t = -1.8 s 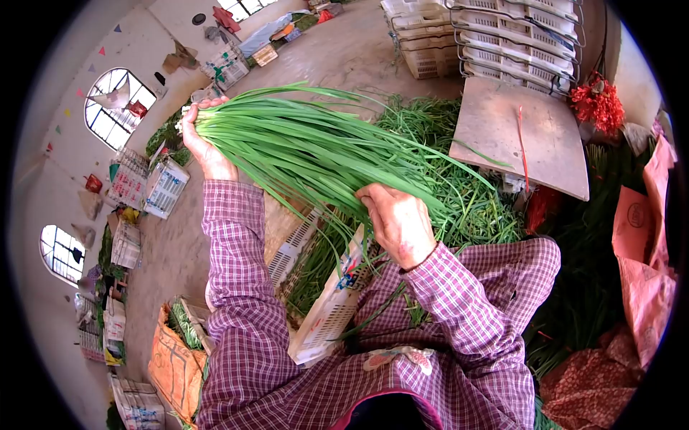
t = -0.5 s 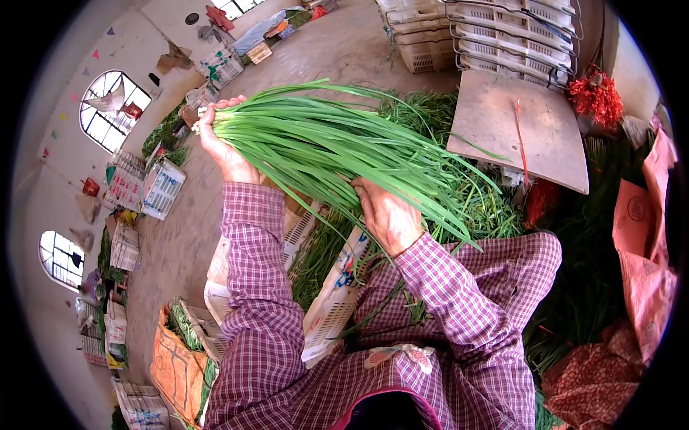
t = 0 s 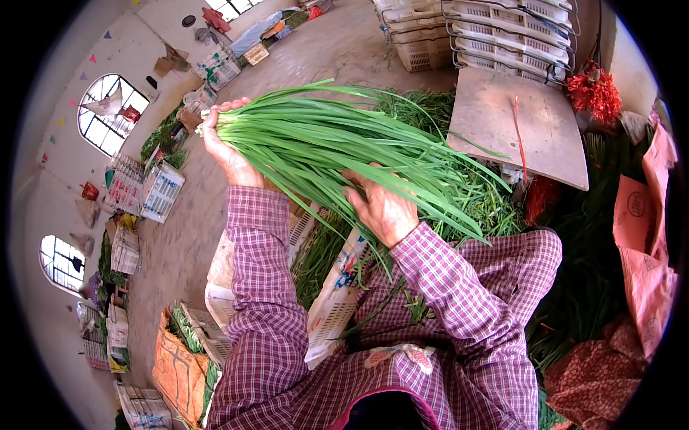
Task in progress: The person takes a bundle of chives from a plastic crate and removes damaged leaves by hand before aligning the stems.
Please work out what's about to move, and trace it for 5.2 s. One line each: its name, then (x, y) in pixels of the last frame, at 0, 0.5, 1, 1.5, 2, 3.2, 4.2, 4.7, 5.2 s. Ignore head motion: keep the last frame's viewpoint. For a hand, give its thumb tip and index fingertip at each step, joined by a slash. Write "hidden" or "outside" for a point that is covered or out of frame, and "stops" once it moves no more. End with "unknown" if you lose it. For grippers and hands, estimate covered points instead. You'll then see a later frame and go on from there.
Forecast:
bunch of green chives: (325, 145) (328, 147) (323, 149) (315, 154) (300, 143) (276, 168) (283, 186) (280, 183) (291, 193)
left hand: (213, 110)/(224, 109) (219, 110)/(233, 108) (233, 106)/(236, 101) (246, 92)/(242, 87) (245, 81)/(241, 77) (150, 140)/(156, 140) (147, 163)/(153, 163) (148, 161)/(151, 155) (151, 167)/(153, 166)
right hand: (346, 191)/(351, 173) (338, 182)/(340, 171) (344, 178)/(347, 162) (389, 213)/(386, 215) (338, 176)/(342, 158) (404, 226)/(402, 219) (542, 211)/(520, 200) (363, 205)/(373, 196) (491, 177)/(489, 182)

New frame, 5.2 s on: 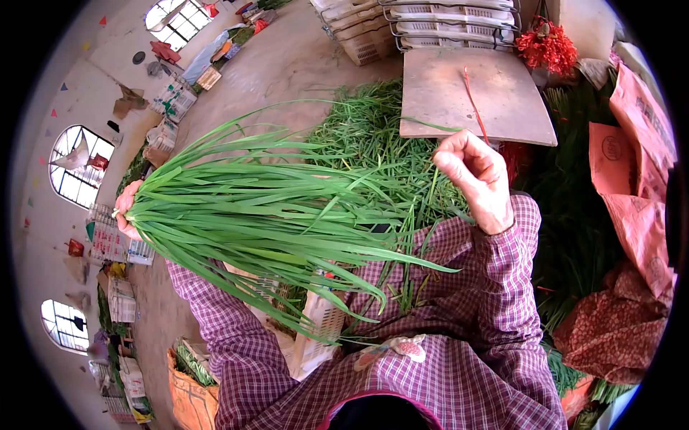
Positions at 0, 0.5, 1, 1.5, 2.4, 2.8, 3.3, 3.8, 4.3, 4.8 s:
bunch of green chives: (253, 213) (251, 203) (222, 162) (257, 147) (320, 261) (326, 261) (334, 268) (344, 265) (350, 272) (347, 276)
left hand: (119, 217)/(121, 215) (118, 210)/(123, 208) (145, 119)/(143, 117) (200, 97)/(207, 98) (261, 191)/(277, 162) (277, 188)/(290, 164) (295, 195)/(313, 174) (306, 187)/(320, 168) (317, 200)/(337, 173) (330, 218)/(352, 196)
right hand: (436, 157)/(436, 162) (390, 166)/(391, 158) (331, 150)/(362, 44) (265, 186)/(267, 107) (335, 222)/(332, 193) (330, 221)/(325, 212) (358, 106)/(362, 109) (331, 216)/(328, 209) (328, 144)/(322, 109) (291, 203)/(276, 185)

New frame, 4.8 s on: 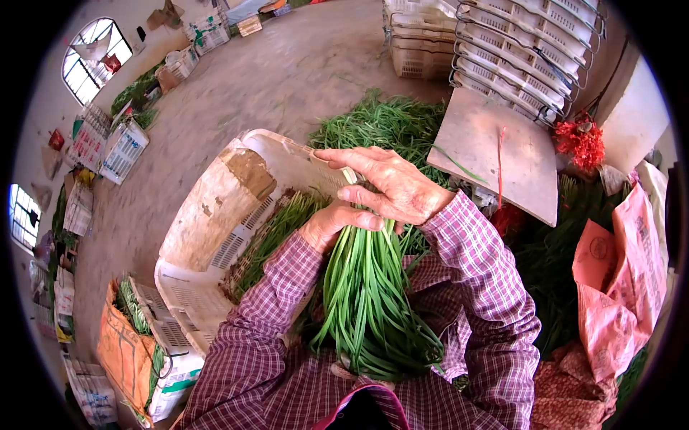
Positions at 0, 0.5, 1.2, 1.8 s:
bunch of green chives: (368, 282) (363, 278) (368, 273) (412, 109)
left hand: (379, 222)/(395, 206) (365, 207)/(378, 185) (364, 183)/(368, 171) (454, 52)/(441, 12)
right hand: (342, 190)/(327, 164) (372, 184)/(371, 166) (360, 201)/(382, 191) (374, 169)/(443, 83)

